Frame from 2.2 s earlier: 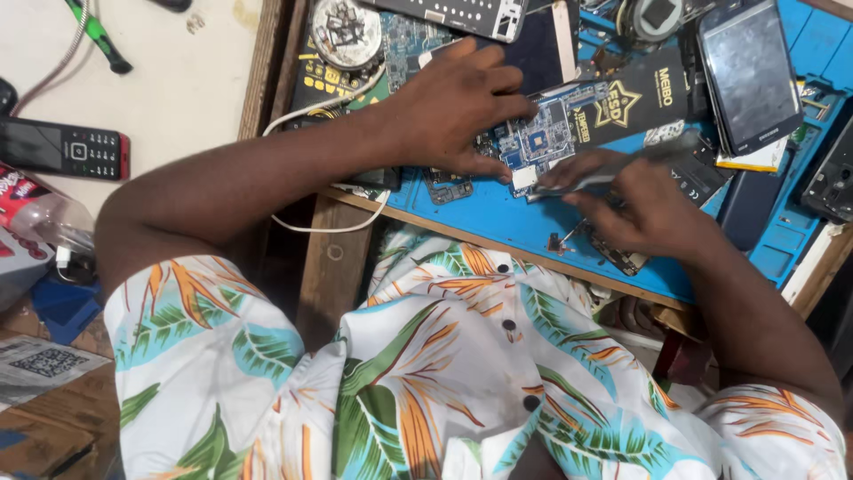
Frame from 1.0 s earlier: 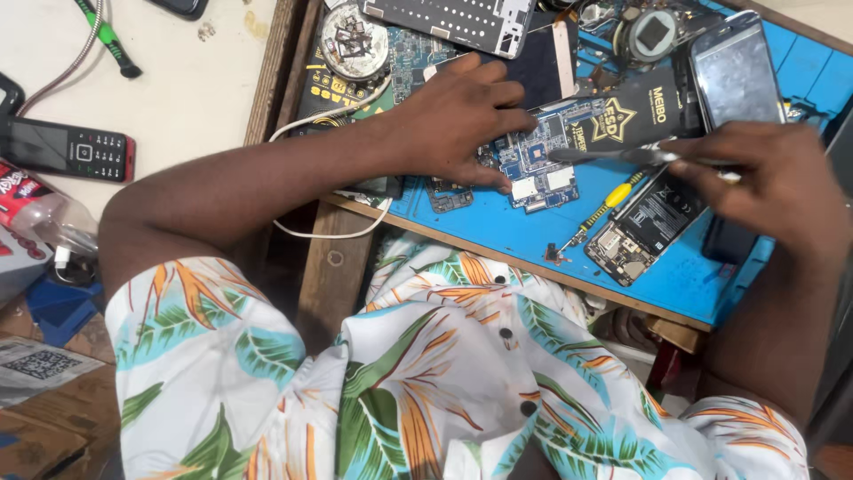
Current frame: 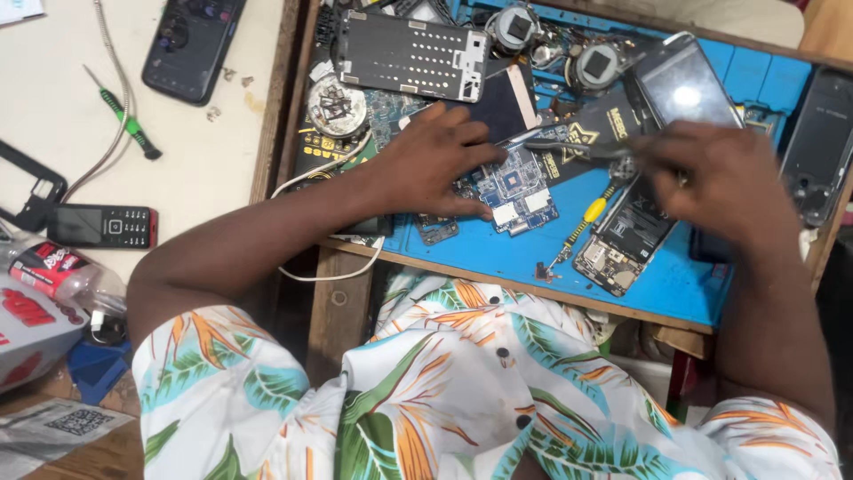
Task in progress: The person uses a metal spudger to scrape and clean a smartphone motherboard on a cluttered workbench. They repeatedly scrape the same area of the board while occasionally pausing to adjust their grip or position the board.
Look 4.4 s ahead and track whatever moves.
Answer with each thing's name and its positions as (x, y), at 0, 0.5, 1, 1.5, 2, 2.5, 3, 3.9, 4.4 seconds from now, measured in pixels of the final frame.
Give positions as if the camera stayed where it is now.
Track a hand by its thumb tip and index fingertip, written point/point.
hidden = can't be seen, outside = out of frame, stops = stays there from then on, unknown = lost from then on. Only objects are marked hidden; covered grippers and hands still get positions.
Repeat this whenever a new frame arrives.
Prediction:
dark brush-like cleaning tool with gray and white handle: (616, 151) (605, 169) (608, 187) (602, 210) (600, 183) (607, 168) (615, 192) (612, 183) (574, 192)
right hand: (643, 172)/(629, 150) (640, 198)/(620, 187) (638, 209)/(612, 187) (626, 212)/(608, 194) (636, 203)/(618, 184) (643, 195)/(623, 173) (626, 213)/(607, 189) (622, 198)/(607, 180) (610, 206)/(594, 186)

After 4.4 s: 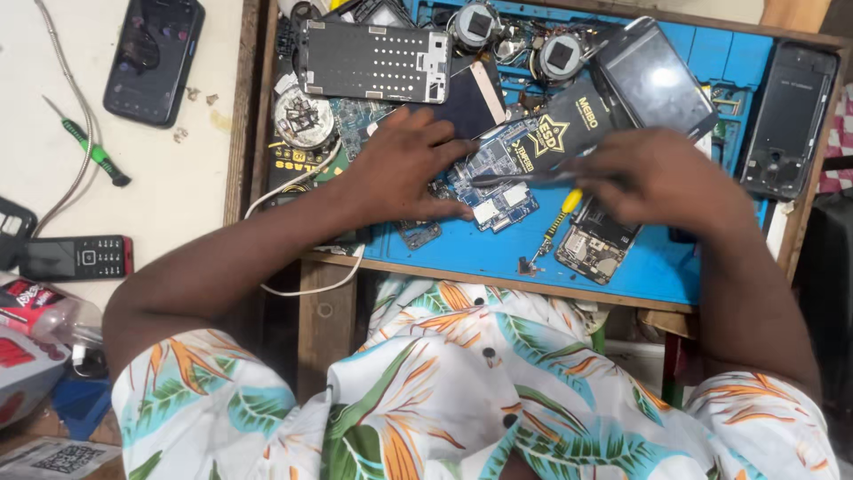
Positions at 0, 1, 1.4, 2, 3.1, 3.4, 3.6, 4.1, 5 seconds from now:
dark brush-like cleaning tool with gray and white handle: (556, 176) (587, 146) (558, 165) (575, 150) (539, 179) (548, 178) (539, 181) (546, 199) (581, 191)
blue smartphone motherboard: (493, 177) (488, 179) (490, 183) stops
left hand: (466, 221)/(470, 145) (464, 225)/(470, 150) (463, 224)/(470, 151) (460, 221)/(469, 158) (458, 223)/(467, 160) (459, 223)/(468, 155) (460, 224)/(468, 156) (459, 224)/(474, 158) (461, 223)/(477, 165)
right hand: (593, 188)/(575, 169) (619, 165)/(584, 139) (603, 171)/(573, 149) (623, 162)/(595, 137) (590, 196)/(555, 167) (593, 194)/(558, 167) (582, 196)/(555, 171) (588, 209)/(557, 185) (612, 206)/(592, 189)

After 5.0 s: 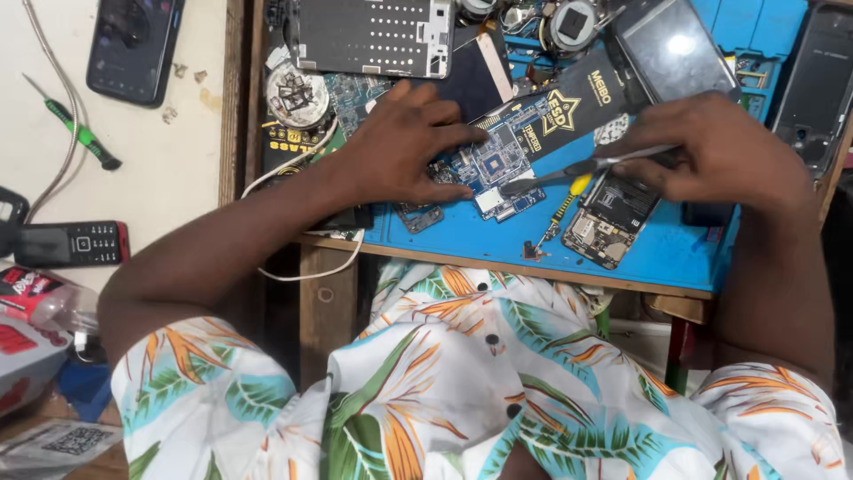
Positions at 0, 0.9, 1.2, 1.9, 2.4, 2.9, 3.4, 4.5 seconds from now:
dark brush-like cleaning tool with gray and white handle: (590, 165) (592, 139) (588, 133) (569, 160) (586, 159) (590, 142) (552, 148) (545, 147)
blue smartphone motherboard: (496, 165) (494, 163) (495, 160) (495, 157) (495, 155) (491, 147) (497, 142) (498, 140)
left hand: (463, 201)/(480, 138) (461, 195)/(477, 135) (463, 196)/(474, 132) (460, 194)/(475, 132) (460, 194)/(473, 131) (459, 190)/(470, 125) (458, 191)/(470, 121) (459, 185)/(473, 118)
right hand: (623, 181)/(602, 163) (624, 158)/(611, 136) (616, 159)/(604, 135) (618, 170)/(586, 150) (609, 168)/(582, 150) (620, 162)/(585, 139) (608, 161)/(569, 142) (606, 162)/(563, 141)

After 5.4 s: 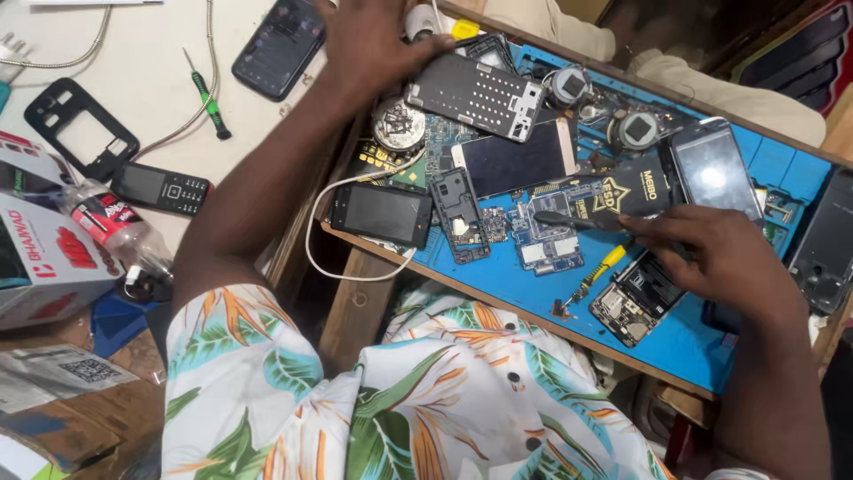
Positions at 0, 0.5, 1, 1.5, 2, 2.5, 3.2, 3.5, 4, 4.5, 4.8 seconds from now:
dark brush-like cleaning tool with gray and white handle: (616, 231) (614, 227) (613, 228) (611, 238) (620, 242) (649, 249) (634, 223) (639, 227) (656, 224) stops
right hand: (660, 259)/(630, 222) (655, 256)/(626, 221) (653, 256)/(623, 223) (646, 267)/(621, 241) (647, 272)/(617, 250) (661, 270)/(634, 256) (681, 252)/(653, 216) (682, 256)/(659, 224) (684, 255)/(660, 219) (683, 246)/(666, 220) (687, 248)/(667, 219)

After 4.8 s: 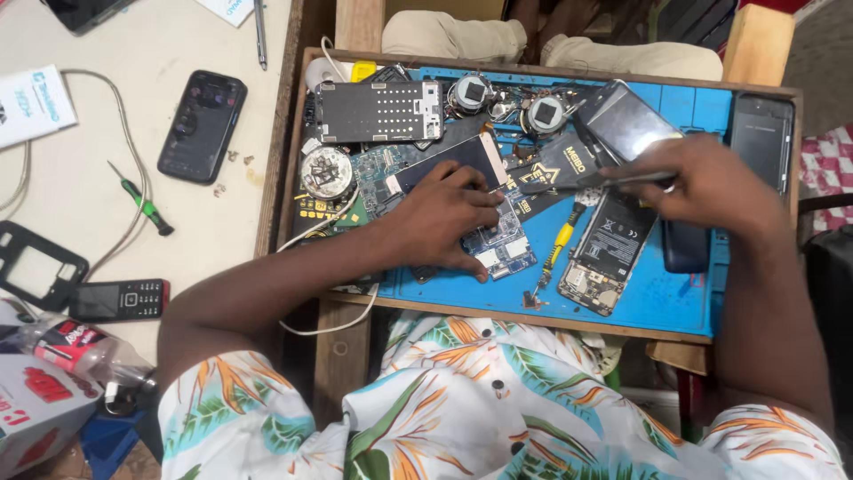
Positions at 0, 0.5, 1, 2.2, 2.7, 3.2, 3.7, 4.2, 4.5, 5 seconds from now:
dark brush-like cleaning tool with gray and white handle: (600, 183) (600, 180) (605, 183) (587, 196) (732, 101) (737, 38) (712, 43) (590, 177) (596, 170) (596, 170)
blue smartphone motherboard: (498, 231) (500, 232) (500, 238) (501, 238) (523, 243) (510, 208) (510, 208) (505, 221) (504, 214) (498, 219)
left hand: (480, 283)/(490, 224) (473, 283)/(486, 229) (473, 281)/(489, 227) (477, 280)/(491, 225) (525, 287)/(542, 246) (672, 351)/(756, 314) (578, 282)/(591, 279) (478, 239)/(487, 182) (472, 237)/(480, 194) (467, 240)/(473, 196)
right hand: (631, 198)/(603, 176) (635, 197)/(601, 176) (638, 201)/(604, 178) (638, 199)/(599, 183) (754, 85)/(727, 109) (717, 83)/(725, 43) (684, 111)/(696, 66) (591, 176)/(593, 160) (599, 174)/(601, 156) (593, 169)/(608, 155)

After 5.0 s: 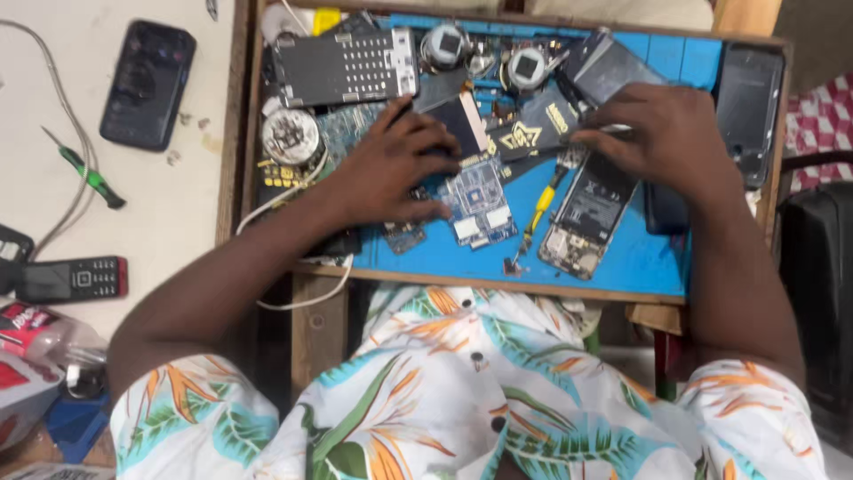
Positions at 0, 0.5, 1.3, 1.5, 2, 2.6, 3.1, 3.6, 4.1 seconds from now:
dark brush-like cleaning tool with gray and white handle: (576, 147) (572, 148) (576, 148) (550, 161) (524, 176) (513, 181) (530, 179) (545, 170) (544, 197)
right hand: (573, 146)/(588, 131) (575, 149)/(596, 135) (578, 152)/(598, 136) (554, 166)/(566, 151) (527, 181)/(542, 168) (521, 186)/(534, 171) (533, 187)/(551, 175) (540, 188)/(553, 173) (544, 199)/(553, 188)

